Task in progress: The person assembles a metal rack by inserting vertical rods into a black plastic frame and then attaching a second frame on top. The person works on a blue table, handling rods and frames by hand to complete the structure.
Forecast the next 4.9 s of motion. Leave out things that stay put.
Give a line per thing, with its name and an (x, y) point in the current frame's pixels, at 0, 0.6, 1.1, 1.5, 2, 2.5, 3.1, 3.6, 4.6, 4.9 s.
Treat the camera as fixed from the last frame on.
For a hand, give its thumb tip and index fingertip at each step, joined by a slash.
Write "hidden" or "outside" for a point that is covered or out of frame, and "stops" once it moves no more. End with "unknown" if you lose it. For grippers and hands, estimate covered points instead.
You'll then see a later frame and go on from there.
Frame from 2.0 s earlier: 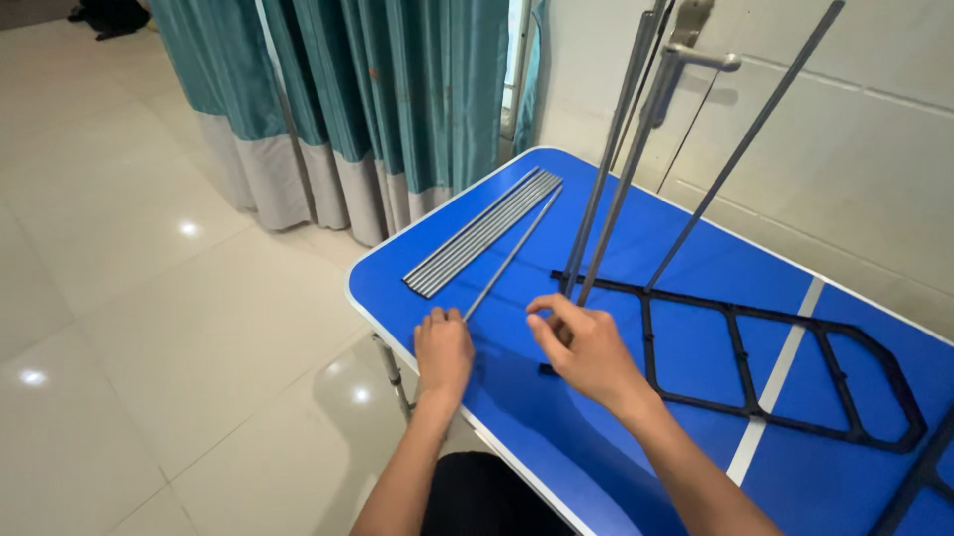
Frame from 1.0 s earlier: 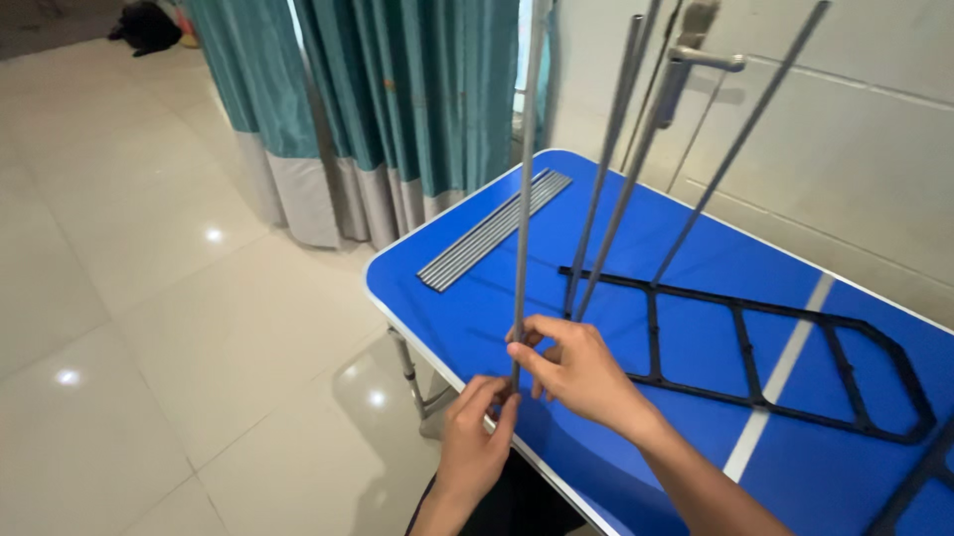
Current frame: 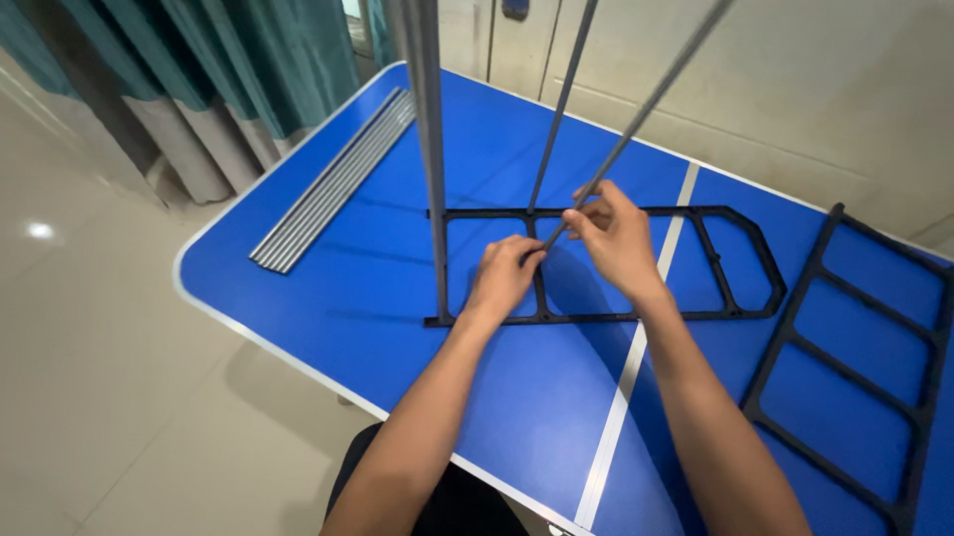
gray metal rod: (638, 122) (575, 163) (583, 157) (594, 128) (596, 100) (540, 135) stops
gray metal rod: hidden hidden hidden hidden hidden hidden (302, 210) (360, 227) (347, 225) (548, 127)
left hand: (542, 252)/(541, 242) (537, 265)/(543, 253) (542, 267)/(538, 259) (532, 264)/(534, 262) (364, 321)/(359, 322) (231, 284)/(216, 259) (255, 284)/(245, 266) (265, 276)/(246, 262) (354, 334)/(327, 259) (463, 355)/(440, 339)
right hand: (567, 212)/(575, 195) (552, 226)/(558, 208) (551, 234)/(556, 212) (542, 248)/(548, 229) (544, 232)/(557, 207) (450, 305)/(450, 303) (283, 282)/(278, 266) (340, 282)/(361, 287) (391, 328)/(381, 324) (528, 251)/(561, 228)

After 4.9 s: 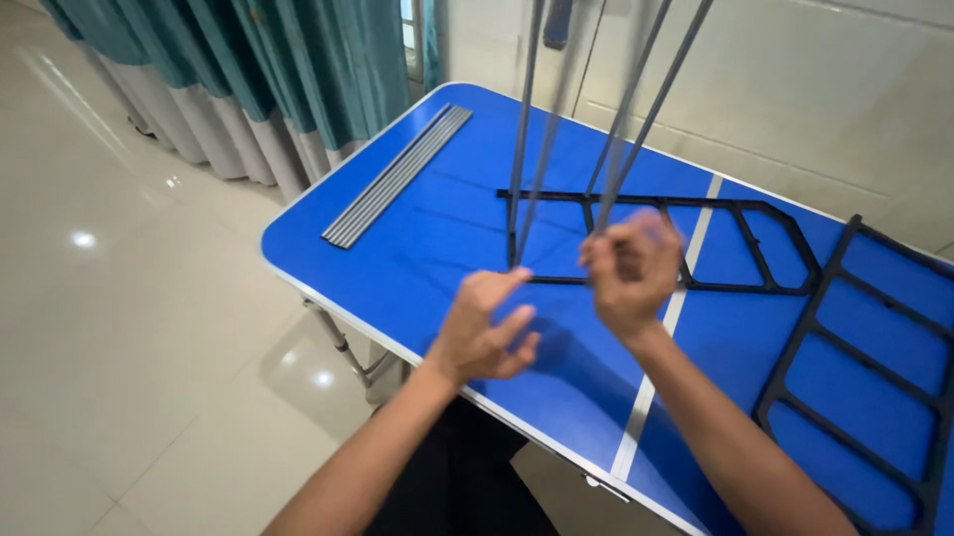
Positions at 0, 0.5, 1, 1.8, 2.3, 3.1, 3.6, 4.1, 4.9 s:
gray metal rod: (654, 112) (654, 112) (654, 112) (654, 112) (654, 112) (654, 112) (645, 154) (633, 161) (628, 161)
gray metal rod: (626, 127) (727, 168) (683, 187) (675, 171) (677, 154) (686, 146) (675, 170) stops
left hand: (533, 329)/(526, 306) (587, 261)/(601, 246) (593, 266)/(604, 261) (597, 277)/(605, 267) (601, 280)/(605, 268) (592, 247)/(595, 229) (613, 236)/(601, 227) (609, 239)/(598, 228) (493, 207)/(501, 221)
right hand: (599, 236)/(633, 215) (627, 246)/(633, 239) (622, 254)/(628, 249) (613, 259)/(619, 252) (612, 264)/(619, 259) (605, 268)/(612, 257) (603, 274)/(611, 268) (604, 271)/(612, 266) (604, 265)/(617, 263)

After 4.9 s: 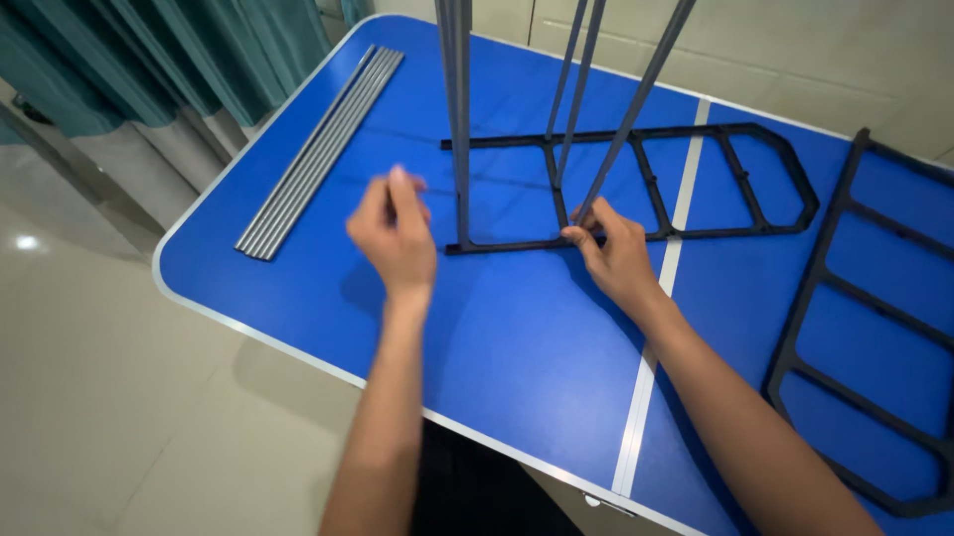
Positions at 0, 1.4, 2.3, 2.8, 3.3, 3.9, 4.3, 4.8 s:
black plastic ladder frame: (645, 182) (645, 182) (658, 178) (655, 191) (590, 150) (578, 165) stops
gray metal rod: (578, 92) (600, 105) (603, 101) (616, 57) (524, 11) stops
gray metal rod: (632, 116) (569, 170) stops
gray metal rod: hidden hidden hidden hidden hidden hidden (318, 154) (349, 172)
left hand: (409, 180)/(425, 196) (474, 195)/(462, 190) (475, 203)/(464, 191) (466, 203)/(457, 197) (443, 195)/(437, 202) (303, 244)/(288, 238) (281, 260)/(263, 257) (325, 279)/(318, 272)
right hand: (564, 229)/(579, 224) (560, 177)/(568, 170) (564, 182)/(568, 178) (572, 177)/(579, 162) (772, 58)/(759, 53) (390, 341)/(376, 330) (398, 336)/(381, 320) (396, 333)/(380, 320)

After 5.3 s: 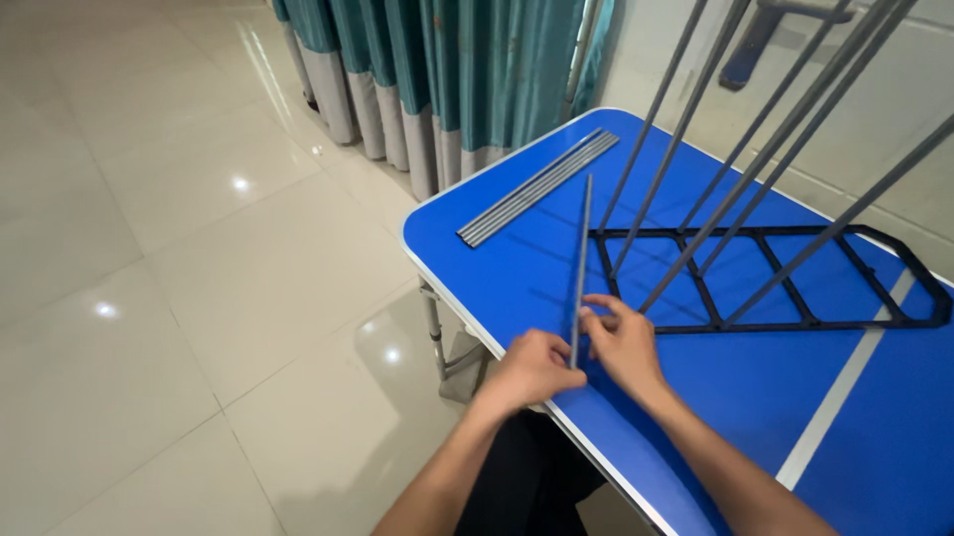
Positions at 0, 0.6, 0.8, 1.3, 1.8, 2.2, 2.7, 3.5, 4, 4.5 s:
black plastic ladder frame: (781, 275) (781, 275) (781, 275) (784, 272) (763, 286) (742, 287) (751, 295) (742, 284) (747, 281) (751, 279)
gray metal rod: (581, 272) (650, 194) (759, 198) outside outside (915, 225) (881, 254) (899, 226) (922, 194) (930, 194)
left hand: (577, 378)/(565, 363) (619, 394)/(617, 365) (650, 381)/(632, 351) (627, 325)/(618, 317) (571, 299)/(565, 284) (543, 280)/(534, 262) (706, 357)/(711, 339) (735, 342)/(734, 333) stops
right hand: (584, 313)/(584, 302) (617, 295)/(617, 274) (688, 275)/(697, 248) outside outside (891, 206)/(909, 209) (814, 276)/(822, 275) (783, 290)/(808, 294) (774, 299)/(786, 298) (780, 296)/(792, 297)

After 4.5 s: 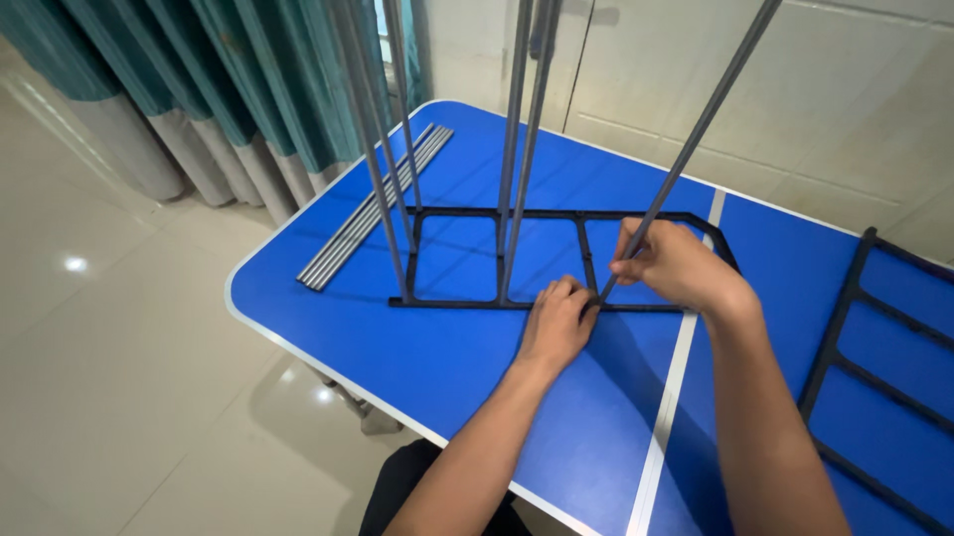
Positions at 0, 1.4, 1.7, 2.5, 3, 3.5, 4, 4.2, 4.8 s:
black plastic ladder frame: (583, 258) (567, 243) (537, 252) (537, 252) (537, 252) (537, 252) (537, 252) (537, 252) (576, 250)
gray metal rod: (687, 152) (690, 157) (684, 191) (656, 166) stops
gray metal rod: hidden hidden hidden (364, 237) (347, 332) (320, 289) (545, 232) (666, 201) (822, 168)
left hand: (596, 308)/(592, 300) (451, 337)/(450, 328) (311, 292)/(300, 277) (316, 323)/(314, 331) (360, 476)/(362, 473) (381, 492)/(365, 491) (464, 406)/(456, 386) (496, 390)/(491, 375) (550, 303)/(536, 291)
right hand: (614, 266)/(624, 264) (638, 227)/(655, 204) (639, 214)/(650, 226) (415, 341)/(427, 341) (360, 384)/(371, 384) (357, 416)/(350, 385) (520, 301)/(519, 259) (636, 231)/(653, 201) (751, 196)/(782, 184)

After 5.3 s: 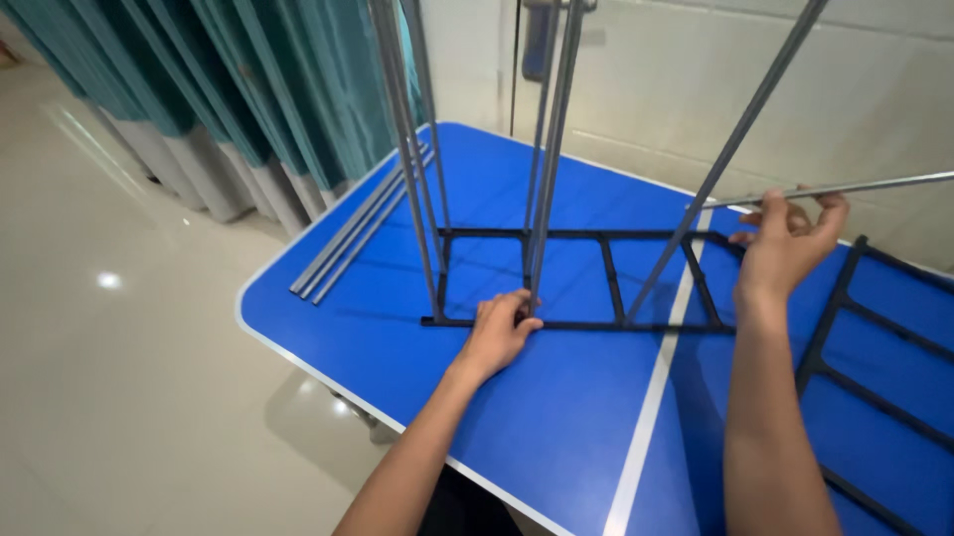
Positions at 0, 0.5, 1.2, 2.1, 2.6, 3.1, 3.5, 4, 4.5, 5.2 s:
black plastic ladder frame: (610, 277) (589, 265) (579, 259) (575, 262) (574, 261) (571, 267) (578, 262) (575, 272) (565, 273) (565, 273)
gray metal rod: (820, 191) (775, 169) (765, 168) (683, 186) (632, 176) (632, 164) (639, 146) (651, 124) (628, 121) (628, 121)
left hand: (539, 322)/(535, 301) (501, 268)/(490, 257) (495, 241)/(483, 227) (568, 299)/(562, 277) (565, 300)/(566, 275) (559, 295)/(550, 286) (558, 297)/(546, 289) (554, 309)/(542, 293) (334, 285)/(326, 271) (333, 308)/(322, 297)
right hand: (773, 193)/(811, 184) (685, 186)/(711, 176) (630, 233)/(649, 222) (610, 238)/(625, 225) (587, 250)/(593, 239) (586, 253)/(593, 240) (583, 260)/(591, 250) (584, 253)/(595, 242) (626, 211)/(616, 208) (510, 276)/(511, 267)

